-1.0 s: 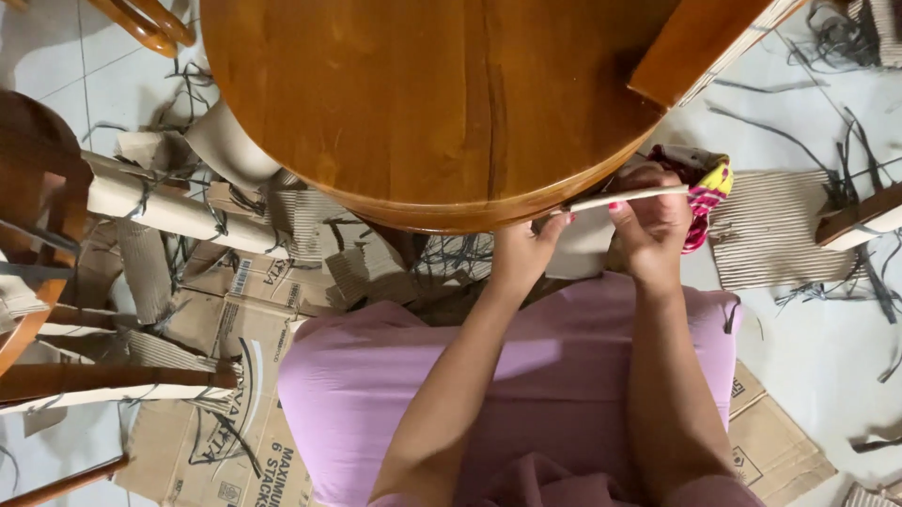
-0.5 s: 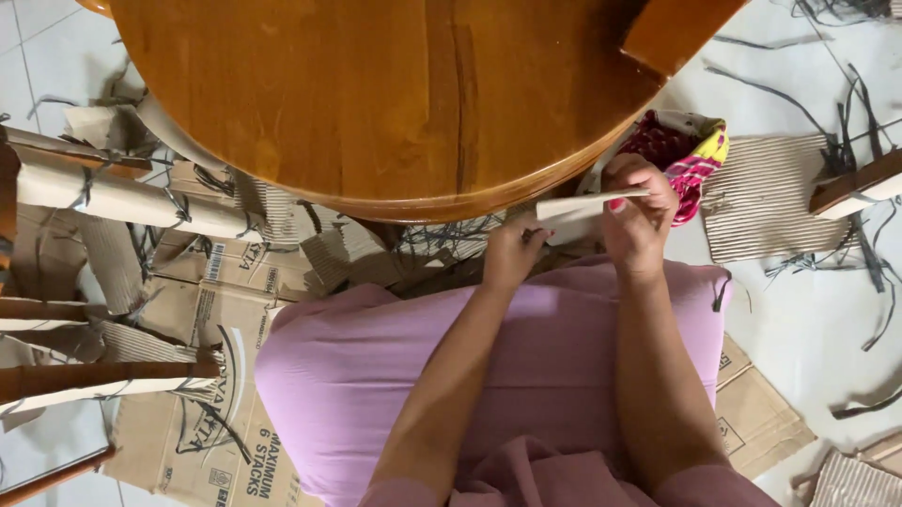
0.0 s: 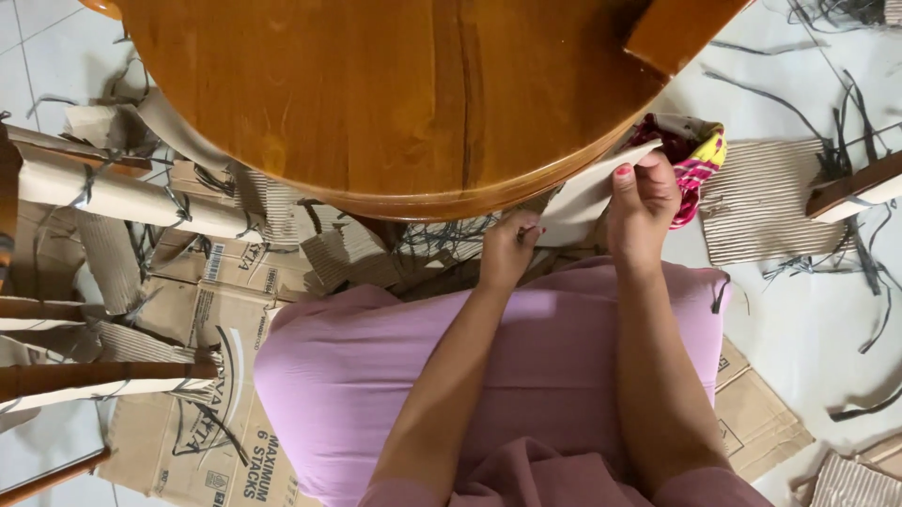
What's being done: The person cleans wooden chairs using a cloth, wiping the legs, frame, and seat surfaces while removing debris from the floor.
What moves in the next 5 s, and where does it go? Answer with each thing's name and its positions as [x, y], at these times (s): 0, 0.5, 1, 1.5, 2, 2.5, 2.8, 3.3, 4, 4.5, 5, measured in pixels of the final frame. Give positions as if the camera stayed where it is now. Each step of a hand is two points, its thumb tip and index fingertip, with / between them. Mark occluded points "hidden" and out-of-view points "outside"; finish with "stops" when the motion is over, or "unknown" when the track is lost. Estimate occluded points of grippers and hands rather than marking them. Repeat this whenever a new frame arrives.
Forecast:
small brown cardboard piece: [585, 197] [580, 200] [586, 217] [573, 212] [582, 203] [583, 212] [582, 219] [594, 227] [579, 193] [558, 202] [489, 222]
left hand: [540, 229]/[537, 219] [560, 234]/[546, 209] [541, 219]/[549, 208] [566, 224]/[553, 190] [594, 234]/[580, 213] [583, 242]/[566, 221] [584, 248]/[547, 199] [591, 226]/[583, 218] [566, 162]/[536, 136] [560, 153]/[545, 127] [477, 182]/[479, 165]
right hand: [627, 164]/[629, 163] [591, 172]/[641, 142] [617, 199]/[627, 168] [595, 218]/[599, 203] [597, 236]/[608, 199] [580, 240]/[585, 229] [587, 247]/[591, 237] [591, 218]/[610, 178] [623, 152]/[611, 149] [580, 162]/[597, 99] [478, 217]/[502, 159]

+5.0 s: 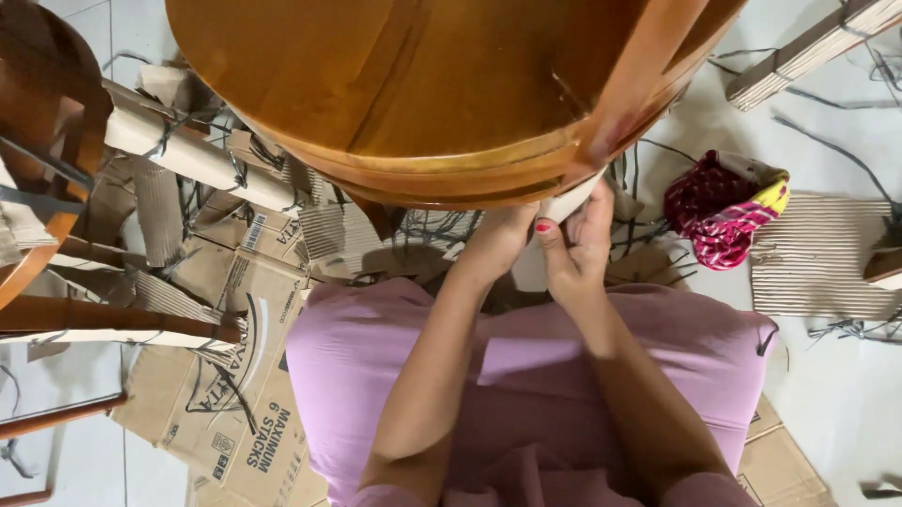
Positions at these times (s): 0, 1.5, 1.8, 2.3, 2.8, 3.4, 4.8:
small brown cardboard piece: [552, 225] [448, 333] [396, 326] [370, 319] [382, 321] [398, 378] [512, 279]
left hand: [549, 184]/[549, 169] [432, 360]/[429, 316] [395, 337]/[391, 326] [362, 327]/[367, 315] [379, 328]/[376, 328] [367, 402]/[379, 384] [482, 260]/[487, 278]
right hand: [545, 218]/[580, 165] [495, 331]/[477, 303] [427, 279]/[423, 265] [452, 285]/[466, 293] [432, 282]/[434, 263] [479, 302]/[470, 290] [554, 250]/[566, 246]

